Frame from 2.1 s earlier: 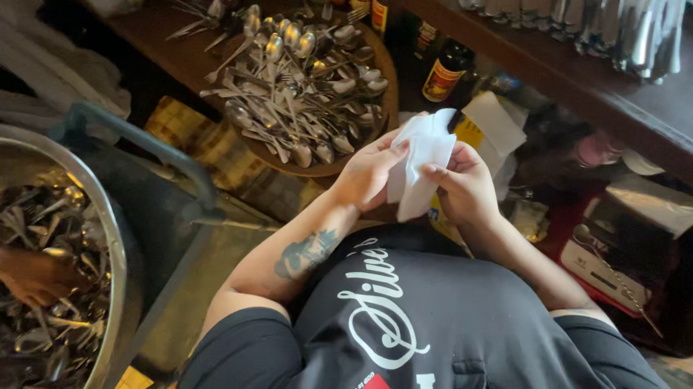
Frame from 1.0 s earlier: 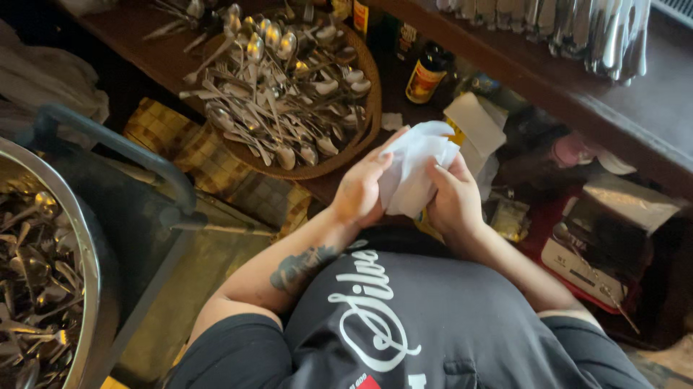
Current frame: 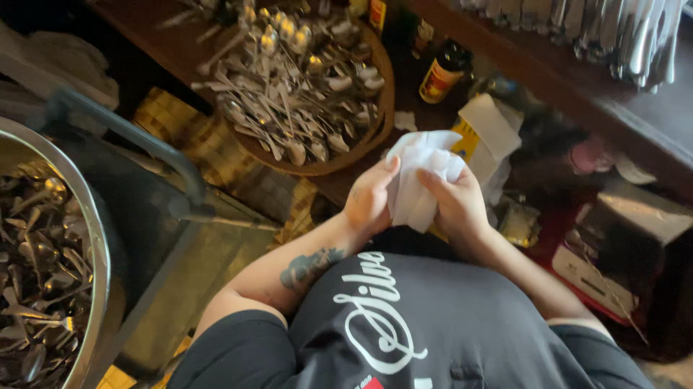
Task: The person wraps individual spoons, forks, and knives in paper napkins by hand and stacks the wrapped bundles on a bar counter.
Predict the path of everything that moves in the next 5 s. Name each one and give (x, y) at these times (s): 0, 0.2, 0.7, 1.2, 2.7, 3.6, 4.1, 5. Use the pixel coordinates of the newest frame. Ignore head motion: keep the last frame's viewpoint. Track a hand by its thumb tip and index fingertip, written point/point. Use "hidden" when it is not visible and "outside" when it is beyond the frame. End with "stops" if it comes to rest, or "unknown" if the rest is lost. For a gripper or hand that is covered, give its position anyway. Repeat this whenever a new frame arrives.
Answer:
white paper napkin: (420, 176) (422, 176) (417, 174) (400, 148) (247, 213) (228, 202) (265, 187) (435, 158)
metal spoon: hidden hidden hidden hidden hidden (375, 107) (391, 122) hidden
metal fork: hidden hidden hidden hidden hidden (353, 86) (384, 98) hidden
left hand: (395, 156)/(427, 150) (393, 155)/(422, 153) (393, 156)/(398, 129) (386, 146)/(385, 112) (208, 214)/(210, 184) (197, 210)/(217, 193) (227, 188)/(240, 167) (434, 176)/(448, 162)
right hand: (424, 173)/(426, 156) (423, 168)/(427, 155) (430, 161)/(428, 146) (430, 170)/(425, 161) (374, 100)/(375, 95) (362, 80)/(371, 76) (428, 74)/(427, 80) (427, 189)/(449, 179)

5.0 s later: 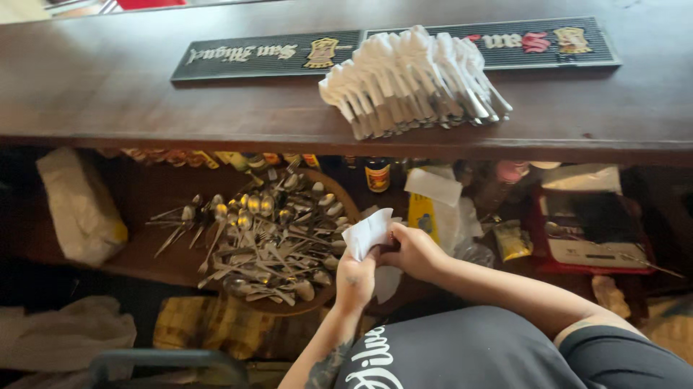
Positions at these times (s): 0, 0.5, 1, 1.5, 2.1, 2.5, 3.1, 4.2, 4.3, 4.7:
white paper napkin: (369, 236) (388, 244) (393, 245) (370, 228) (376, 221) (379, 253) (297, 331) (262, 371) (268, 363) (260, 316)
metal spoon: hidden hidden hidden (392, 245) (399, 237) (398, 233) (320, 196) (276, 196) (282, 186) (326, 246)
metal fork: hidden hidden (398, 257) (393, 247) (401, 239) (398, 237) hidden hidden hidden (331, 253)
left hand: (376, 249)/(380, 233) (404, 251)/(404, 243) (387, 250)/(386, 240) (361, 224)/(361, 217) (360, 214)/(367, 204) (360, 246)/(358, 232) (280, 352)/(280, 325) outside/(262, 377) (262, 384)/(267, 369) (252, 338)/(257, 325)
right hand: (377, 261)/(390, 243) (414, 265)/(408, 230) (413, 262)/(401, 242) (412, 258)/(400, 261) (424, 256)/(411, 247) (415, 250)/(406, 241) (327, 212)/(327, 205) (274, 219)/(278, 215) (278, 207)/(282, 204) (333, 243)/(325, 246)

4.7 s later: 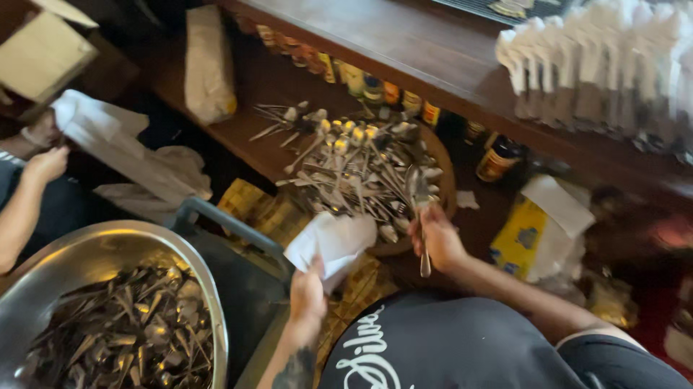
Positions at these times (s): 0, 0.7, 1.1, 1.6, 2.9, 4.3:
white paper napkin: (330, 244) (394, 180) (441, 204) (470, 217) (494, 253) (506, 260)
metal spoon: (419, 211) (498, 243) (513, 239) (500, 250) (500, 266) (512, 297)
metal fork: (421, 219) (498, 246) (514, 245) (503, 254) (500, 266) (512, 299)
left hand: (318, 259)/(325, 250) (371, 179)/(372, 155) (430, 186)/(435, 167) (460, 204)/(474, 194) (495, 234)/(514, 189) (503, 235)/(509, 241)
right hand: (428, 210)/(418, 211) (506, 259)/(493, 245) (530, 268)/(518, 236) (525, 276)/(502, 243) (520, 246)/(513, 231) (518, 228)/(526, 227)

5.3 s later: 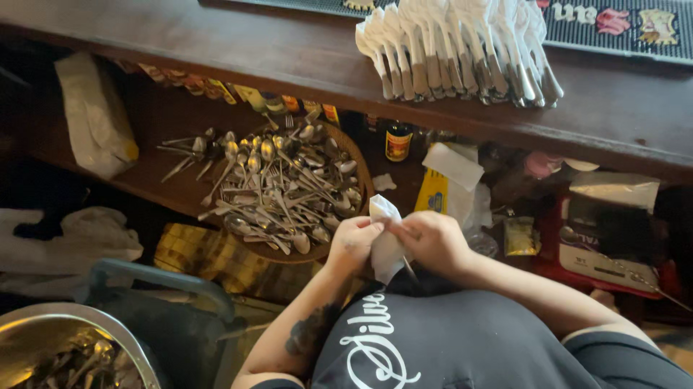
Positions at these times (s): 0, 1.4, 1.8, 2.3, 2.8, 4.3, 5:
white paper napkin: (386, 240) (373, 183) (375, 190) (375, 189) (370, 184) (375, 201) (382, 199)
metal spoon: (403, 259) (402, 195) (400, 196) (400, 202) (397, 199) (407, 221) (409, 212)
metal fork: (405, 263) (405, 197) (404, 198) (405, 206) (404, 204) (414, 226) (415, 217)
left hand: (381, 223)/(391, 227) (370, 175)/(375, 170) (374, 184)/(384, 166) (381, 193)/(389, 184) (384, 188)/(390, 187) (397, 213)/(399, 214) (414, 213)/(419, 215)
right hand: (394, 228)/(403, 233) (409, 205)/(413, 221) (414, 200)/(414, 214) (421, 215)/(419, 232) (414, 217)/(414, 224) (420, 233)/(423, 251) (432, 227)/(427, 236)

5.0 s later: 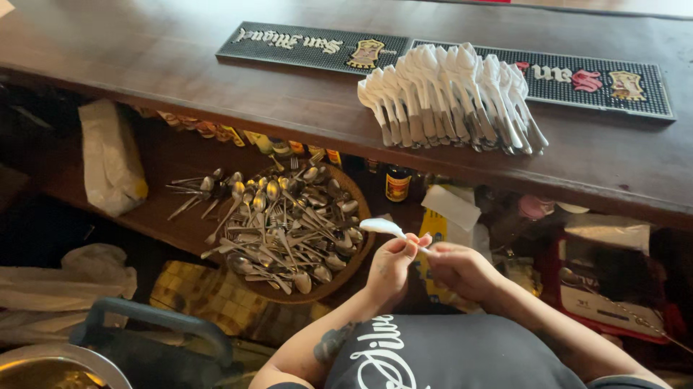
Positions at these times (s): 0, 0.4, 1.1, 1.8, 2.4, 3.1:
white paper napkin: (384, 227) (374, 221) (411, 168) (534, 72) (525, 72) (525, 72)
metal spoon: (409, 241) (401, 230) (438, 188) (546, 98) (545, 97) hidden
metal fork: (416, 245) (405, 232) (441, 191) (547, 100) (545, 99) hidden
left hand: (414, 242)/(419, 244) (410, 233)/(418, 231) (296, 272)/(299, 267) (223, 281)/(216, 276) (230, 282)/(218, 280) (220, 286)/(212, 288)
right hand: (432, 255)/(427, 264) (418, 245)/(426, 242) (445, 207)/(456, 209) (517, 109)/(529, 108) (538, 112)/(556, 97) (523, 119)/(533, 103)

